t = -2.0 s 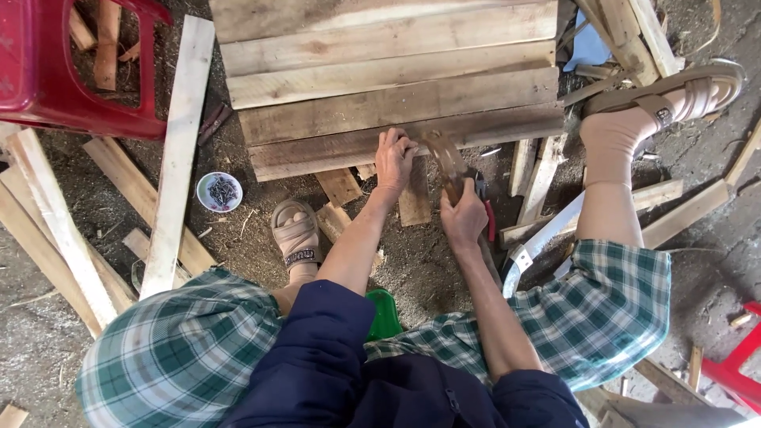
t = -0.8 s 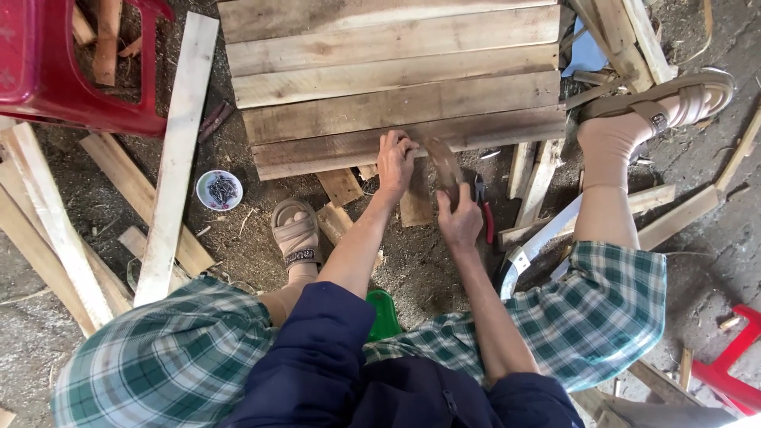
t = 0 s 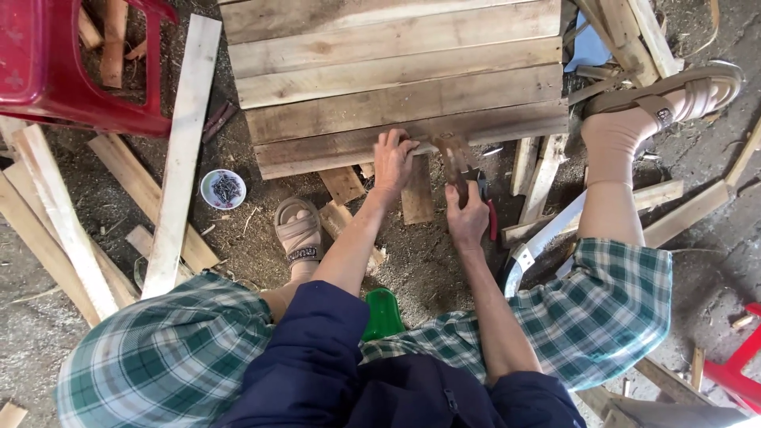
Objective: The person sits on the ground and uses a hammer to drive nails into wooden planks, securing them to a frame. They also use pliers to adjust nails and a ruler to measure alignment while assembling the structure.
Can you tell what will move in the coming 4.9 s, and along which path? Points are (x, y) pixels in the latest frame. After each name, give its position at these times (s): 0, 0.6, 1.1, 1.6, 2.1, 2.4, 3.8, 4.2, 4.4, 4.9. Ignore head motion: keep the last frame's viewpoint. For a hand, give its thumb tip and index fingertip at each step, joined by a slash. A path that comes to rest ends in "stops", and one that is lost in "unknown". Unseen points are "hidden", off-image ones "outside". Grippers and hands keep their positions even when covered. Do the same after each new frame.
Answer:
hammer with dark handle: (458, 182) (455, 180) (446, 182) (465, 188) (469, 186) (466, 188) (455, 184) (456, 173) (448, 168) (453, 172)
right hand: (444, 187)/(453, 190) (441, 188)/(449, 186) (435, 187)/(445, 186) (453, 187)/(456, 191) (463, 189)/(474, 188) (457, 192)/(468, 190) (439, 192)/(453, 182) (440, 170)/(450, 159) (436, 172)/(446, 164) (439, 168)/(445, 166)

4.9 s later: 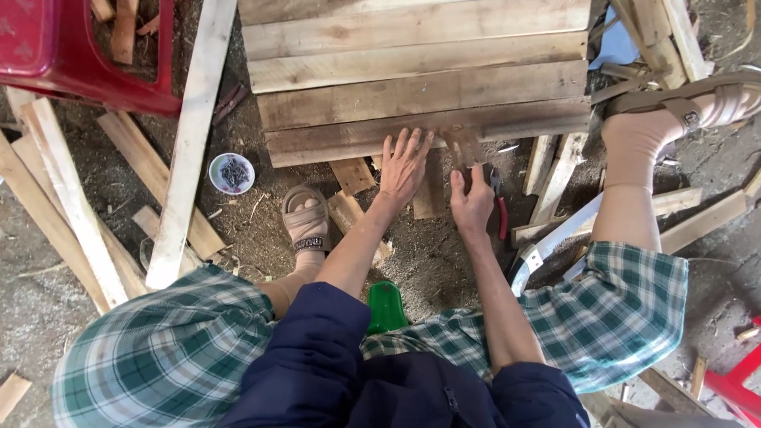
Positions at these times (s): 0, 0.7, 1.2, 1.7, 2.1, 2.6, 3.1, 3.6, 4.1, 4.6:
hammer with dark handle: (465, 176) (461, 178) (465, 169) (498, 178) (479, 180) (465, 179) (461, 174) (470, 174) (460, 173) (466, 175)
left hand: (420, 160)/(429, 134) (391, 152)/(408, 135) (394, 154)/(410, 138) (427, 142)/(428, 136) (429, 143)/(427, 142) (430, 146)/(425, 146) (424, 157)/(433, 139) (421, 161)/(430, 138) stops
right hand: (450, 171)/(456, 169) (460, 187)/(467, 160) (463, 170)/(457, 148) (483, 174)/(504, 148) (467, 180)/(480, 160) (455, 180)/(463, 162) (452, 177)/(462, 159) (456, 174)/(463, 164) (453, 175)/(462, 159) (449, 175)/(457, 170)

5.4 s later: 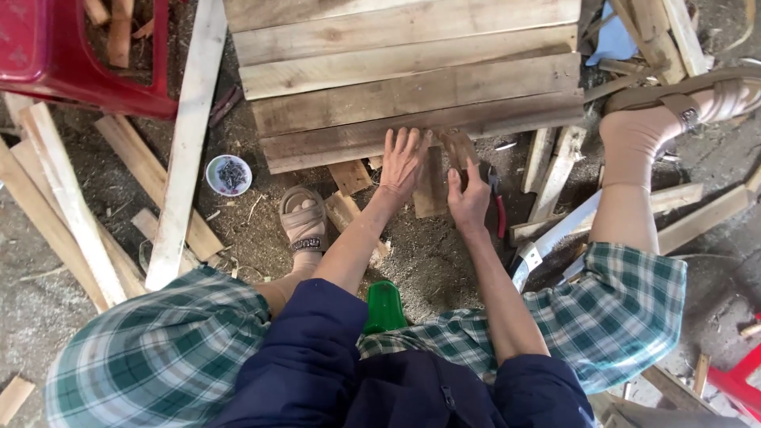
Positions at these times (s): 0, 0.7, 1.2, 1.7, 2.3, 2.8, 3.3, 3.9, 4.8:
hammer with dark handle: (461, 174) (462, 170) (459, 170) (456, 165) (461, 168) (491, 171) (458, 182) (418, 188) (484, 190)
left hand: (418, 157)/(427, 134) (335, 146)/(324, 161) (331, 142)/(322, 144) (333, 144)/(325, 145) (330, 143)/(322, 142) (328, 143)/(322, 146) (397, 143)/(404, 119) (396, 144)/(404, 118) (416, 142)/(420, 130)
right hand: (446, 171)/(455, 161) (448, 170)/(460, 158) (445, 170)/(460, 156) (442, 162)/(450, 157) (444, 163)/(452, 164) (480, 164)/(492, 146) (444, 186)/(459, 171) (416, 194)/(416, 169) (491, 169)/(478, 174)

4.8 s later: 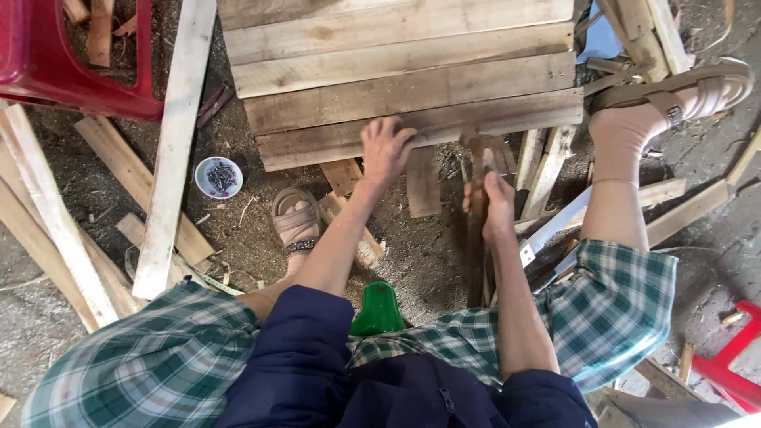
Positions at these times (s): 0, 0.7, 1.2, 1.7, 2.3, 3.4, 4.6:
hammer with dark handle: (478, 193) (467, 192) (463, 175) (461, 175) (462, 175) (463, 166) (467, 161)
long pale wooden slat: (175, 145) (175, 145) (175, 145) (175, 145) (175, 145) (175, 145) (179, 106)
left hand: (409, 143)/(412, 131) (430, 140)/(427, 139) (416, 151)/(418, 134) (387, 150)/(389, 162) (366, 149)/(368, 163) (268, 141)/(252, 134) (196, 164)/(181, 169)
right hand: (485, 172)/(471, 177) (473, 173)/(457, 173) (453, 173)/(456, 176) (450, 174)/(461, 158) (451, 173)/(457, 157) (458, 166)/(461, 155) (458, 165)/(463, 150)

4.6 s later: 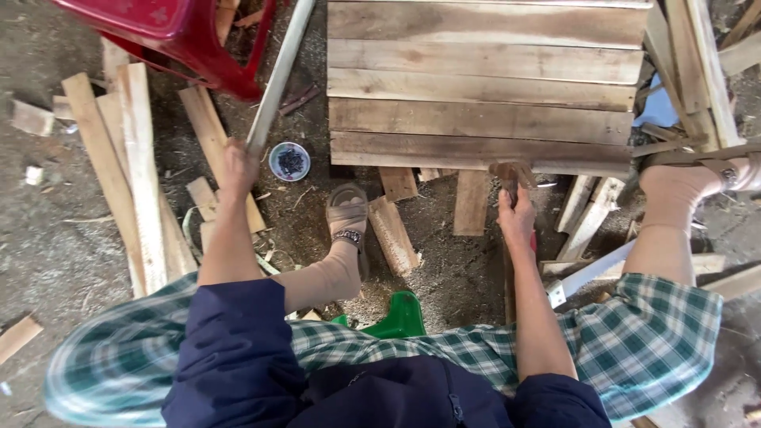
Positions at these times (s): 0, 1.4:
long pale wooden slat: (271, 95) (327, 127)
left hand: (264, 149)/(250, 151) (323, 129)/(324, 119)

